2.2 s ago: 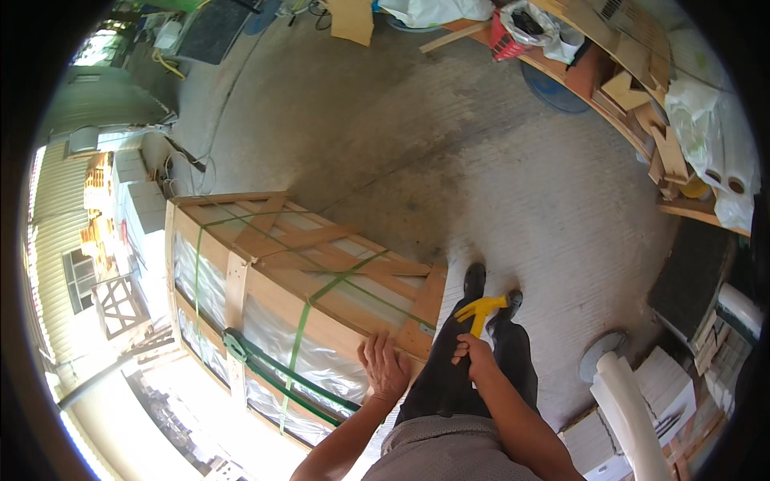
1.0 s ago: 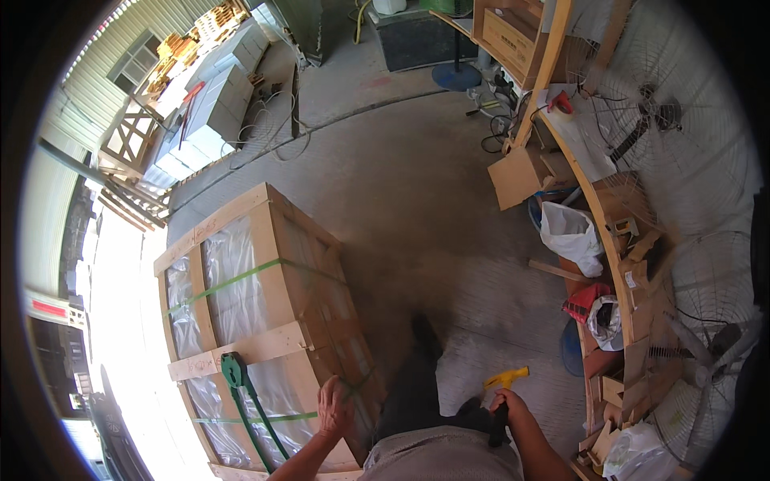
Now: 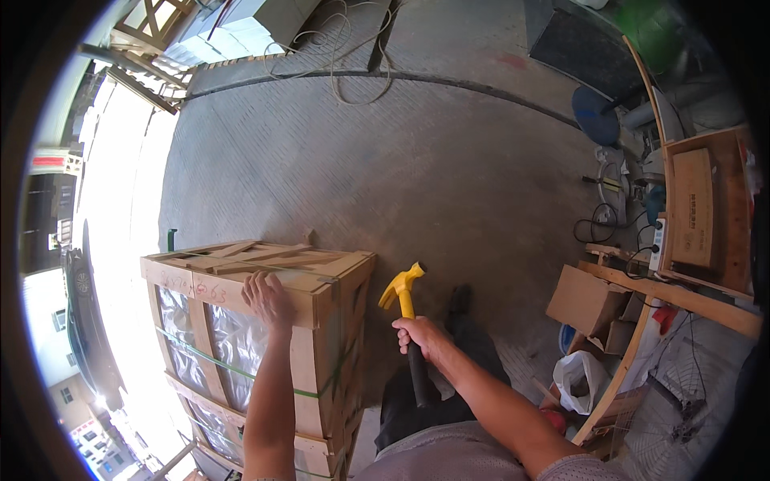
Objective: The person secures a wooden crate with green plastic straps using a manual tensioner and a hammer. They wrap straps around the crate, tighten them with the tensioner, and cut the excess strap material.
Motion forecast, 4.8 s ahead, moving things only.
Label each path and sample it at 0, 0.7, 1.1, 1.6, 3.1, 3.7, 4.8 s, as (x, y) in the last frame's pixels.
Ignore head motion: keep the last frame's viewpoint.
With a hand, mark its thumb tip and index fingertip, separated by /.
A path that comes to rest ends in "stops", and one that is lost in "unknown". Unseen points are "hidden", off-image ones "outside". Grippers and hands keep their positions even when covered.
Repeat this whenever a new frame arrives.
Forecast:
yellow claw hammer with black grip: (409, 320) (338, 264) (329, 259) (356, 140) (177, 280) stops
green strap tensioner: (171, 239) (171, 239) (171, 239) (171, 239) (171, 239) (171, 239) (192, 248)
left hand: (271, 276)/(266, 274) (278, 283)/(272, 277) (290, 288)/(279, 280) (297, 282)/(286, 280) (204, 301)/(218, 283) (212, 213)/(218, 206) (186, 234)/(187, 228)
right hand: (394, 324)/(403, 326) (343, 288)/(346, 291) (349, 286)/(352, 287) (380, 160)/(383, 160) (212, 88)/(217, 85) (139, 209)/(145, 207) (169, 235)/(172, 232)

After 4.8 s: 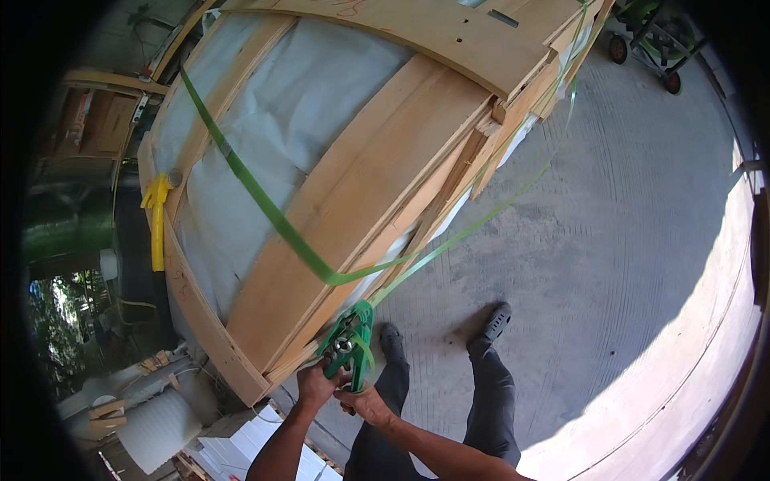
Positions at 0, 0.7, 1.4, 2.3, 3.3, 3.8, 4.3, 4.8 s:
green strap tensioner: (349, 344) (344, 347) (364, 337) (336, 353) stops
loose green plastic strap: (463, 234) (463, 234) (463, 234) (463, 234) (463, 234) (484, 292) (461, 294) (482, 266)
small metal strap seal: (503, 18) (503, 18) (503, 18) (494, 34) (429, 363) (414, 385) (399, 405) (400, 336)
left hand: (342, 368)/(332, 370) (340, 374)/(337, 366) (342, 364)/(336, 367) (287, 254)/(275, 257) (290, 249)/(275, 254) (405, 417)/(421, 421) (409, 383)/(410, 385) (390, 342)/(399, 337)
right hand: (335, 395)/(336, 393) (347, 404)/(353, 400) (383, 306)/(383, 305) (518, 35)/(514, 29) (435, 373)/(447, 343) (406, 448)/(410, 420) (411, 418)/(421, 398) (410, 344)/(414, 331)

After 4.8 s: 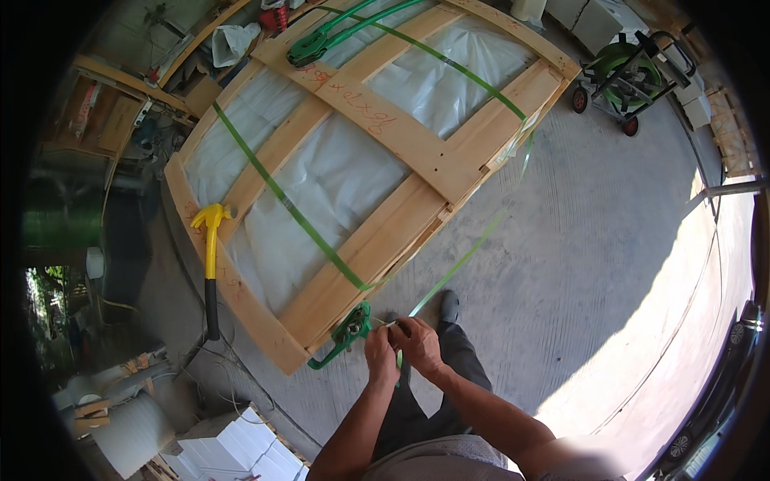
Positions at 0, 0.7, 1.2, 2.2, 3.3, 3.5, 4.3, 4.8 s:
long-handled green strap crimper: (337, 31) (337, 31) (337, 31) (337, 31) (337, 31) (337, 31) (391, 31) (602, 245)
loose green plastic strap: (443, 283) (455, 274) (458, 267) (455, 269) (450, 281) stops
small metal strap seal: (390, 323) (388, 295) (392, 296) hidden hidden hidden hidden hidden
left hand: (382, 328)/(388, 325) (373, 314)/(369, 304) (371, 312)/(368, 300) (372, 309)/(368, 296) (377, 216)/(355, 203) (379, 215)/(355, 201) (376, 215)/(356, 203) (413, 237)/(397, 222)
right hand: (397, 328)/(398, 321) (388, 292)/(386, 297) (388, 290)/(388, 297) (376, 296)/(374, 298) (441, 92)/(440, 89) (411, 48)/(410, 40) (381, 35)/(389, 40) (618, 315)/(611, 306)

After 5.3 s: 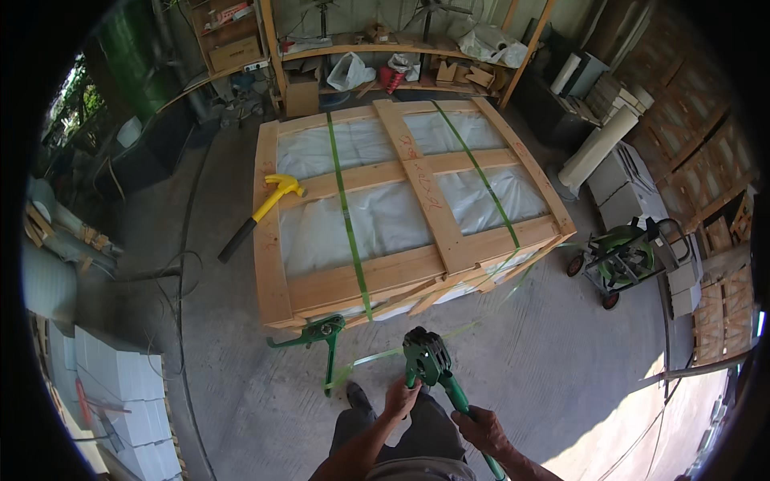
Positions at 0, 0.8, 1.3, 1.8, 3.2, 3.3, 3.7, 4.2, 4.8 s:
long-handled green strap crimper: (436, 370) (421, 356) (397, 338) (396, 335) (382, 337) (381, 337) (392, 338) (390, 334) (382, 335)
left hand: (417, 381)/(411, 386) (398, 392)/(394, 396) (381, 395)/(379, 399) (388, 393)/(385, 397) (387, 380)/(387, 387) (387, 382)/(387, 388) (402, 402)/(404, 407) (397, 416)/(398, 420) (411, 416)/(414, 424)
right hand: (457, 418)/(463, 428) (438, 372)/(448, 383) (390, 352)/(398, 367) (383, 347)/(391, 361) (384, 413)/(401, 414) (394, 431)/(413, 431) (408, 466)/(418, 470) (416, 460)/(424, 460) (418, 455)/(421, 446)

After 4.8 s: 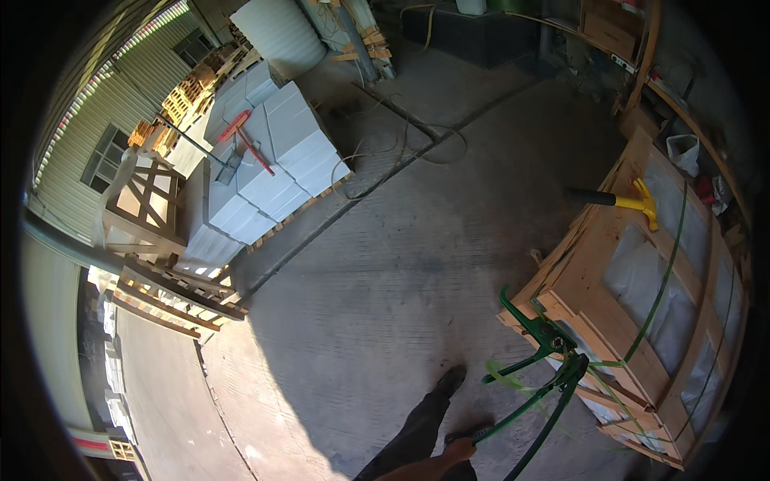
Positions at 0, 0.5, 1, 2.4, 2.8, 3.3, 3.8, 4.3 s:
long-handled green strap crimper: (562, 385) (581, 370) (569, 409) (701, 374) stops
loose green plastic strap: (508, 379) (508, 379) (508, 379) (508, 379) (508, 379) (539, 404) (529, 364) (569, 425)
left hand: (477, 447)/(467, 452) (480, 441)/(468, 442) (448, 468)/(442, 466) (629, 338)/(631, 322) (587, 318)/(601, 302) (598, 313)/(619, 302) (603, 300)/(620, 292) (605, 301)/(621, 293)
right hand: outside (716, 335)/(709, 336) (691, 406)/(676, 437) (522, 473)/(518, 469) (486, 421)/(481, 419) (498, 363)/(495, 363) (492, 342)/(486, 338) (502, 382)/(501, 387)

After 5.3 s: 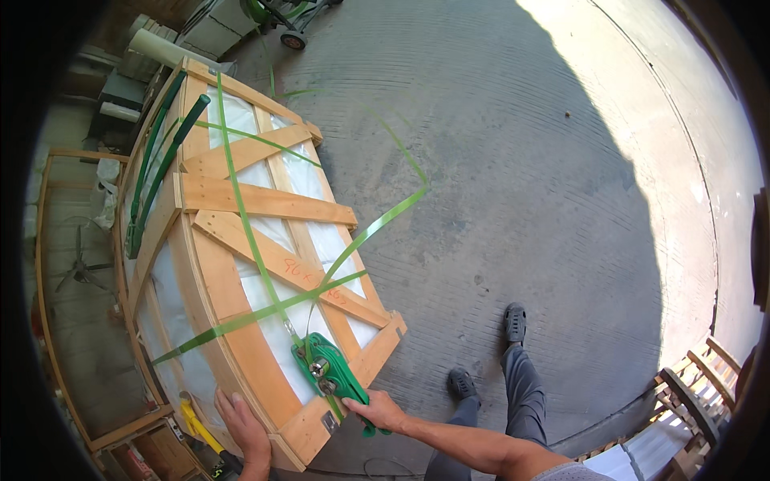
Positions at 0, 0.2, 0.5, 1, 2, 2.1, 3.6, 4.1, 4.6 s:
green strap tensioner: (327, 368) (357, 323) (489, 311) (503, 438) outside outside (314, 441) (204, 447) (153, 465)
loose green plastic strap: (385, 219) (365, 218) (421, 205) (380, 131) (477, 157) (538, 165) (493, 314) (571, 356) (391, 404)
left hand: (234, 398)/(221, 389) (242, 394)/(224, 385) (255, 394)/(233, 388) (248, 385)/(225, 386) (387, 428)/(391, 417) (387, 431)/(391, 419) (384, 428)/(391, 440) (287, 425)/(307, 441) outside/(351, 472)
right hand: (347, 401)/(355, 409) (388, 342)/(405, 333) (497, 331)/(518, 334) (526, 431)/(529, 431) (489, 449)/(495, 425) (501, 453)/(508, 429) outside (574, 428)/(548, 444) outside

